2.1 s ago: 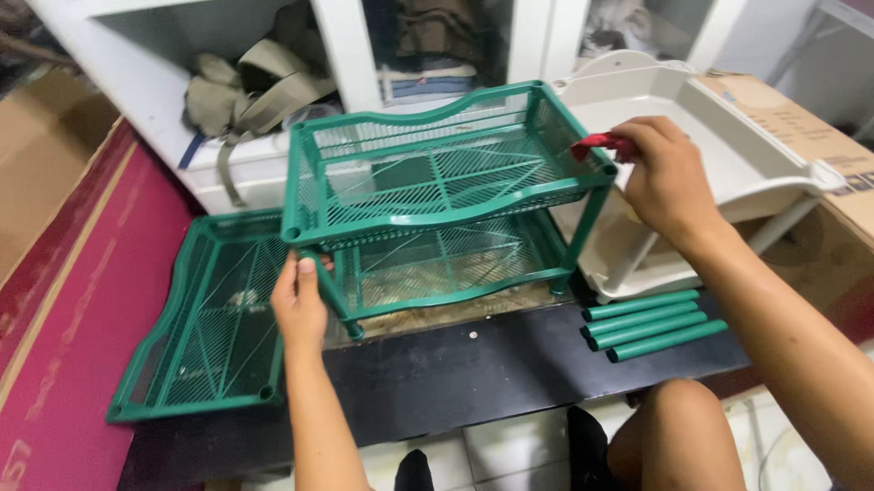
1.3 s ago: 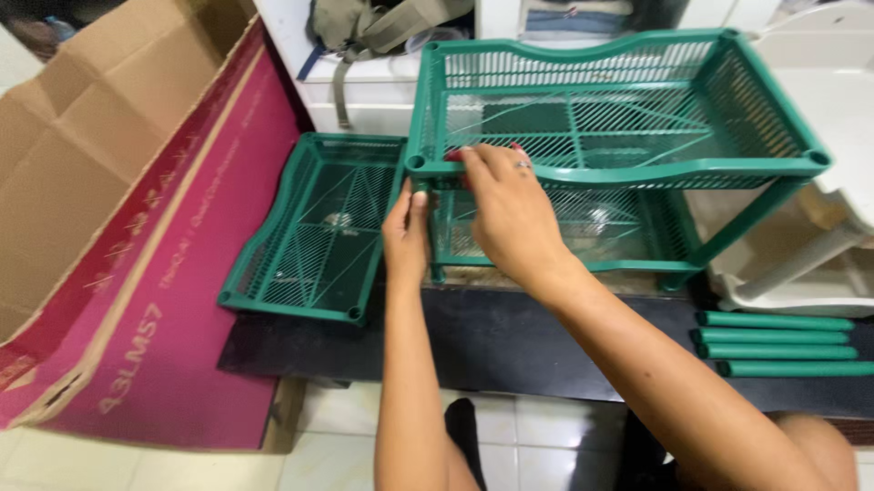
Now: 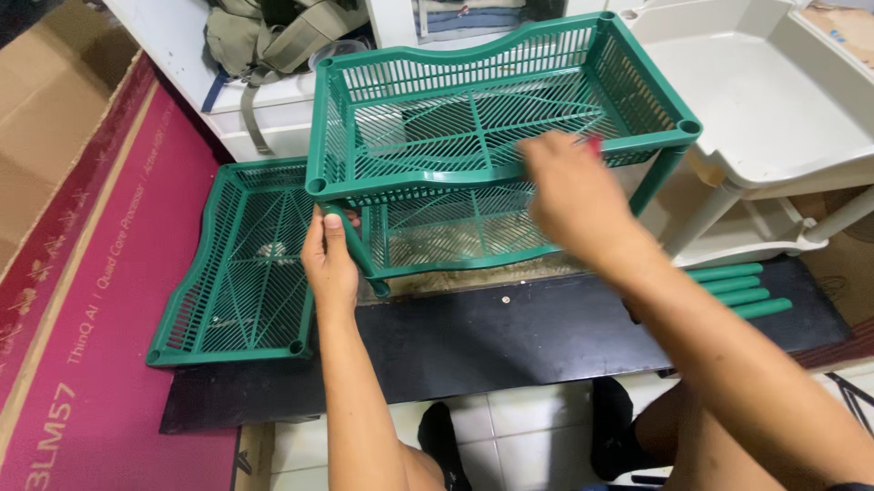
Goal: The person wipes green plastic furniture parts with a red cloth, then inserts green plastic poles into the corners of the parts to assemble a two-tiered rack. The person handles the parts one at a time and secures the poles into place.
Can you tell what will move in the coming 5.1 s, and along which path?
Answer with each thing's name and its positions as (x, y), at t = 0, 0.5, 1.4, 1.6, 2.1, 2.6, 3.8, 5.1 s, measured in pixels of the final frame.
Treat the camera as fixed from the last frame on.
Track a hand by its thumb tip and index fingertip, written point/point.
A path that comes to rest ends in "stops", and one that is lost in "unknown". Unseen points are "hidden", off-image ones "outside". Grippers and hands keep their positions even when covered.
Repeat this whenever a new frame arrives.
red cloth: (591, 145) (361, 177) (643, 153) (615, 164) hidden hidden (588, 157) (561, 99)
right hand: (545, 186)/(522, 152) (322, 230)/(298, 179) (657, 171)/(652, 120) (623, 164)/(612, 127) (500, 193)/(487, 156) (353, 217)/(352, 167) (618, 165)/(604, 125) (581, 109)/(572, 73)

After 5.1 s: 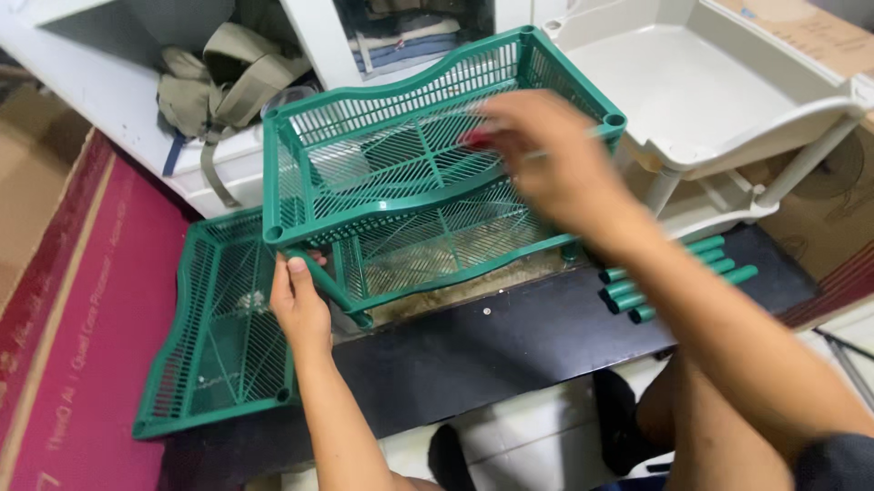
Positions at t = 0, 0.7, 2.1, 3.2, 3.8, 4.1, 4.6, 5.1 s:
red cloth: (479, 138) (443, 215) (587, 160) hidden (590, 167) (539, 174) (416, 218) (467, 195)
right hand: (499, 144)/(483, 116) (469, 219)/(450, 194) (599, 164)/(594, 144) (302, 258)/(285, 227) (609, 152)/(599, 135) (556, 175)/(542, 158) (432, 221)/(416, 204) (295, 260)/(274, 225)

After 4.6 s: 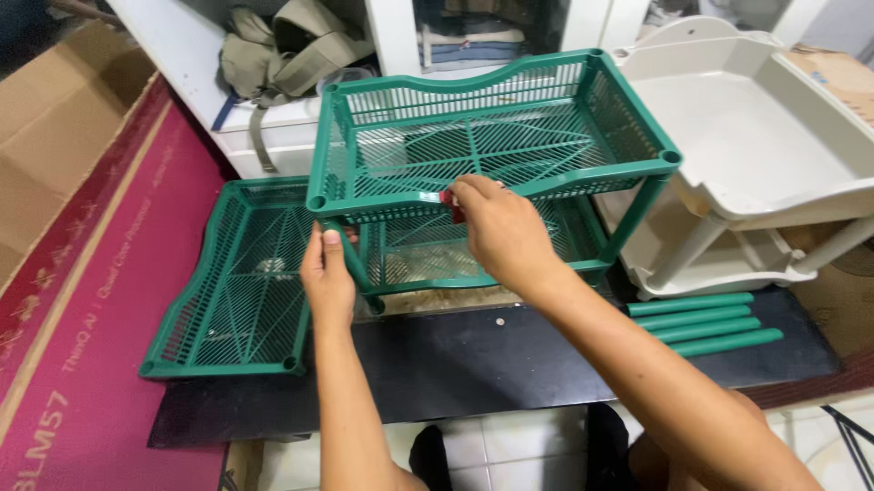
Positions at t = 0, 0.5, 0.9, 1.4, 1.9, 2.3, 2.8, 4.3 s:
red cloth: (452, 205) (508, 188) (558, 173) (610, 162) (477, 197) (517, 193) (575, 187) (366, 229)
right hand: (467, 209)/(453, 190) (328, 229)/(313, 192) (581, 154)/(566, 129) (622, 172)/(614, 156) (490, 204)/(475, 193) (340, 219)/(323, 188) (593, 168)/(578, 141) (373, 216)/(344, 183)

